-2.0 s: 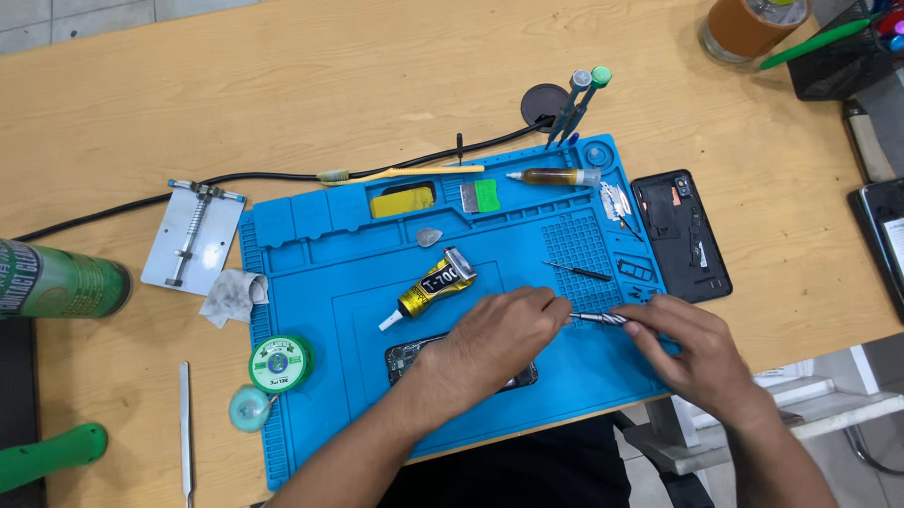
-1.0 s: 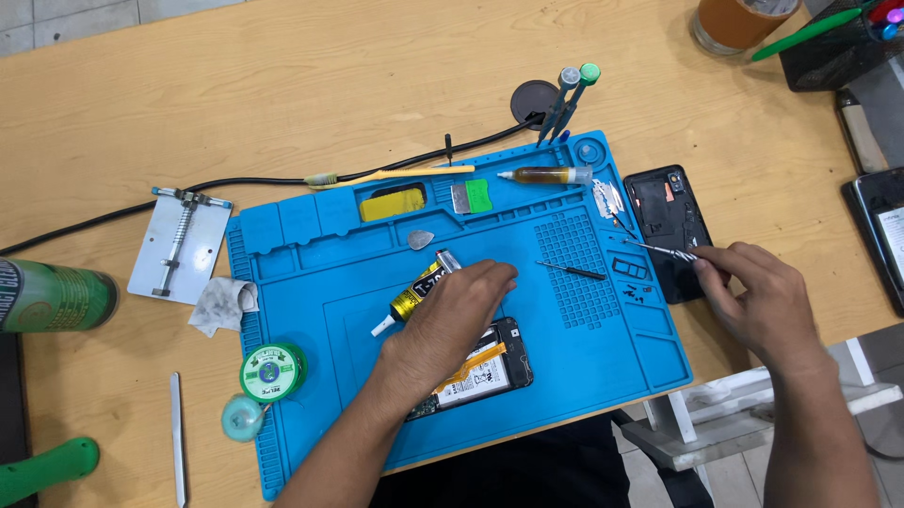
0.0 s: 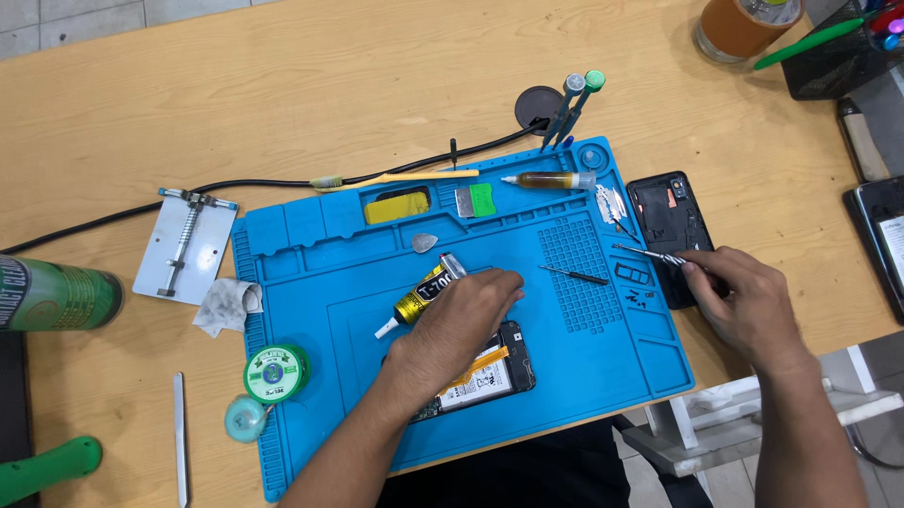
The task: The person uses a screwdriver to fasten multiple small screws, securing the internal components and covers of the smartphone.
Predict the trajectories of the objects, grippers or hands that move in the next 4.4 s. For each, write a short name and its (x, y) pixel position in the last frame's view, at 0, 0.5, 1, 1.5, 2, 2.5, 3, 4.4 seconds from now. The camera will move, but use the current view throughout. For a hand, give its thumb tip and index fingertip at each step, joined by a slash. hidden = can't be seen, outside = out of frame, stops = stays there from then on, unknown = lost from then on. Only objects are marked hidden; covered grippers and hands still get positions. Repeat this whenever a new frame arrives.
silver and black precision screwdriver: (672, 260) (576, 289) (625, 296) (587, 335) (586, 322) (590, 355) (529, 385) (556, 361)
yellow and black T-7000 glue tube: (425, 291) (425, 291) (421, 270) (404, 275) (397, 294) stops
left hand: (524, 303)/(517, 301) (508, 301)/(528, 285) (471, 292)/(483, 286) (448, 333)/(465, 299) (462, 303)/(477, 285) (464, 295)/(465, 291) (446, 377)/(438, 366) (462, 373)/(460, 340)
right hand: (689, 268)/(682, 259) (590, 288)/(579, 283) (640, 305)/(629, 292) (596, 349)/(590, 327) (606, 343)/(604, 327) (620, 370)/(614, 363) (557, 391)/(549, 388) (574, 370)/(577, 362)

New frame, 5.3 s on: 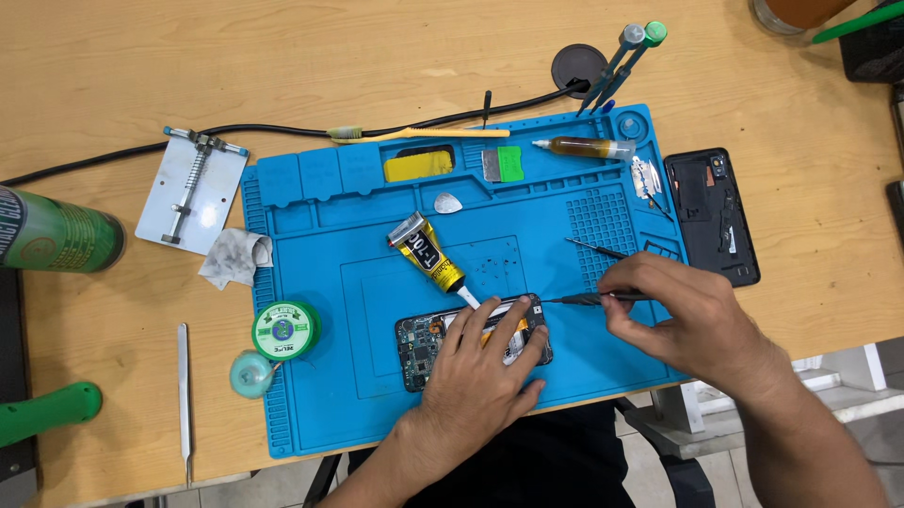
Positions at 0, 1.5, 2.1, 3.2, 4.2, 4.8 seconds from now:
silver and black precision screwdriver: (590, 298) (547, 299) (544, 297) (555, 313) (644, 309) (591, 335)
left hand: (547, 385)/(543, 330) (545, 375)/(540, 334) (544, 391)/(546, 340) (468, 320)/(471, 308) (525, 352)/(529, 308) (527, 412)/(548, 353)
right hand: (602, 303)/(602, 295) (555, 307)/(583, 295) (553, 297)/(563, 283) (590, 320)/(578, 304) (665, 309)/(678, 307) (606, 354)/(613, 337)

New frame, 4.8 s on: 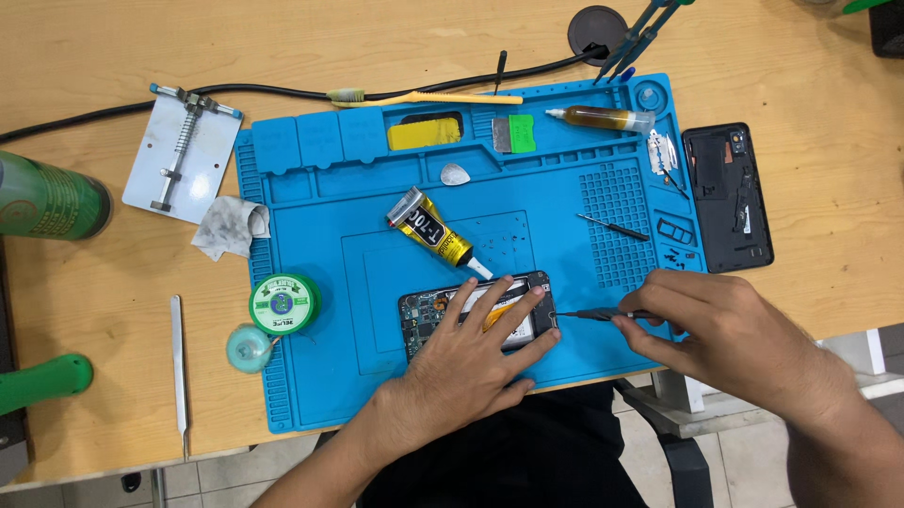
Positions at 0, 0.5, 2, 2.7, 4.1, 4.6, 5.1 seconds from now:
silver and black precision screwdriver: (605, 315) (575, 317) hidden (566, 314) (536, 311) (562, 300) (590, 284)
left hand: (534, 391)/(557, 332) (534, 388)/(556, 335) (506, 258)/(491, 260) (461, 320)/(457, 311) (441, 301)/(451, 292) (483, 304)/(487, 285) (555, 354)/(553, 282)
right hand: (619, 334)/(628, 317) (594, 335)/(614, 318) (576, 338)/(569, 305) (578, 326)/(584, 302) (562, 318)/(551, 304) (585, 307)/(578, 295) (597, 296)/(612, 282)

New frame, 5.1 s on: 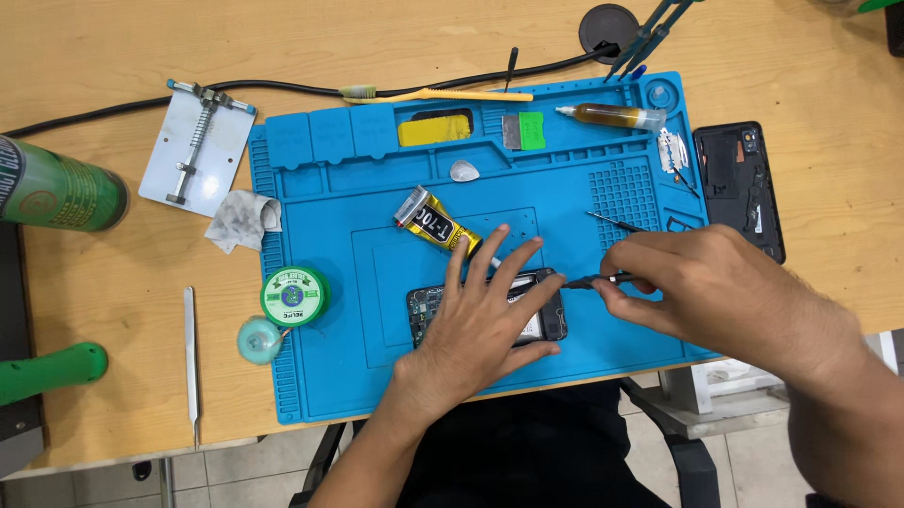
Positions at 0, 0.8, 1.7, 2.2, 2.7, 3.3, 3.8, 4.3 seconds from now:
silver and black precision screwdriver: (596, 281) (556, 285) (557, 285) (589, 245) (612, 285) (611, 267) (566, 262) (548, 265)
left hand: (561, 350)/(559, 279) (493, 270)/(491, 239) (515, 221)/(516, 211) (500, 230)/(491, 212) (525, 280)/(532, 266) (523, 269)/(530, 253) (547, 314)/(540, 269) (544, 315)/(540, 268)
right hand: (603, 293)/(619, 279) (629, 286)/(570, 276) (573, 294)/(552, 266) (604, 264)/(604, 241) (641, 292)/(625, 275) (630, 269)/(634, 258) (574, 264)/(591, 261) (560, 268)/(595, 254)

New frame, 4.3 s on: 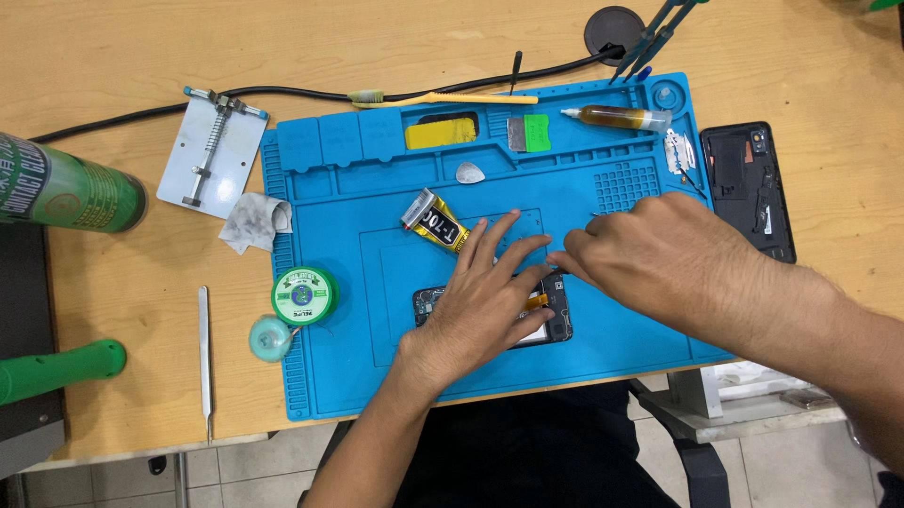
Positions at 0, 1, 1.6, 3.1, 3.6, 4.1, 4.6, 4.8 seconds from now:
silver and black precision screwdriver: (555, 265) (564, 265) hidden (591, 287) (605, 285) (583, 289) (577, 282) (577, 283)
yellow and black T-7000 glue tube: (438, 224) (419, 222) (388, 206) (381, 194) stops
left hand: (551, 315)/(547, 268) (500, 204)/(509, 208) (415, 192)/(411, 157) (515, 306)/(489, 267) (558, 360)/(579, 280) (545, 313)/(545, 258) (513, 240)/(515, 228) (518, 239)/(521, 221)
right hand: (567, 268)/(602, 254) (580, 284)/(571, 243) (561, 279)/(603, 256) (615, 288)/(617, 279) (619, 292)/(628, 282) (591, 292)/(639, 287) (579, 281)/(627, 266) (580, 281)/(624, 266)

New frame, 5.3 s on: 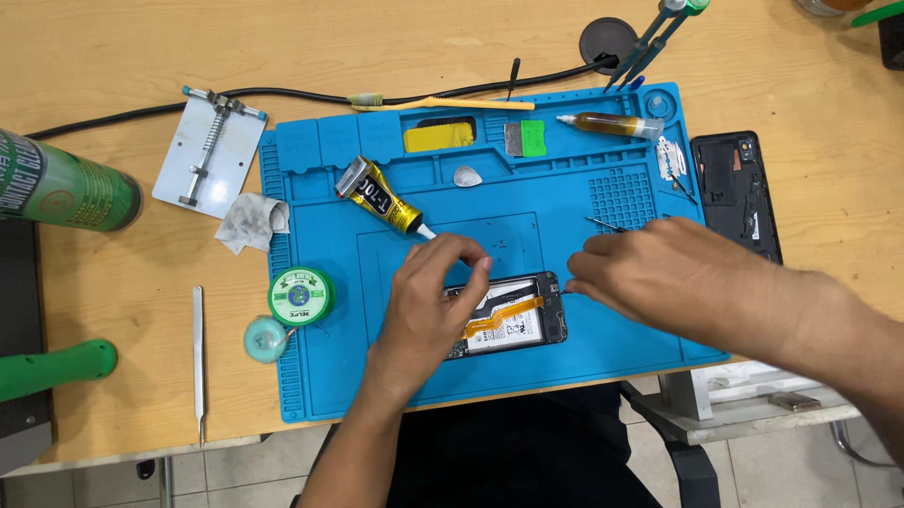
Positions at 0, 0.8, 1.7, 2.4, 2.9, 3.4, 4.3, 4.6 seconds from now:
silver and black precision screwdriver: (581, 292) (598, 303) (579, 340) (568, 343) hidden hidden (598, 323) (602, 317)
left hand: (492, 269)/(483, 266) (501, 315)/(499, 307) (553, 375)/(552, 337) (514, 261)/(513, 251) (519, 230)/(510, 228) (448, 294)/(449, 285) (513, 326)/(515, 314) (517, 318)/(519, 306)
right hand: (576, 297)/(602, 284) (623, 305)/(627, 297) (594, 350)/(610, 352) (579, 362)/(596, 334) (648, 327)/(584, 333) (620, 350)/(578, 333) (622, 328)/(615, 312) (625, 324)/(620, 309)

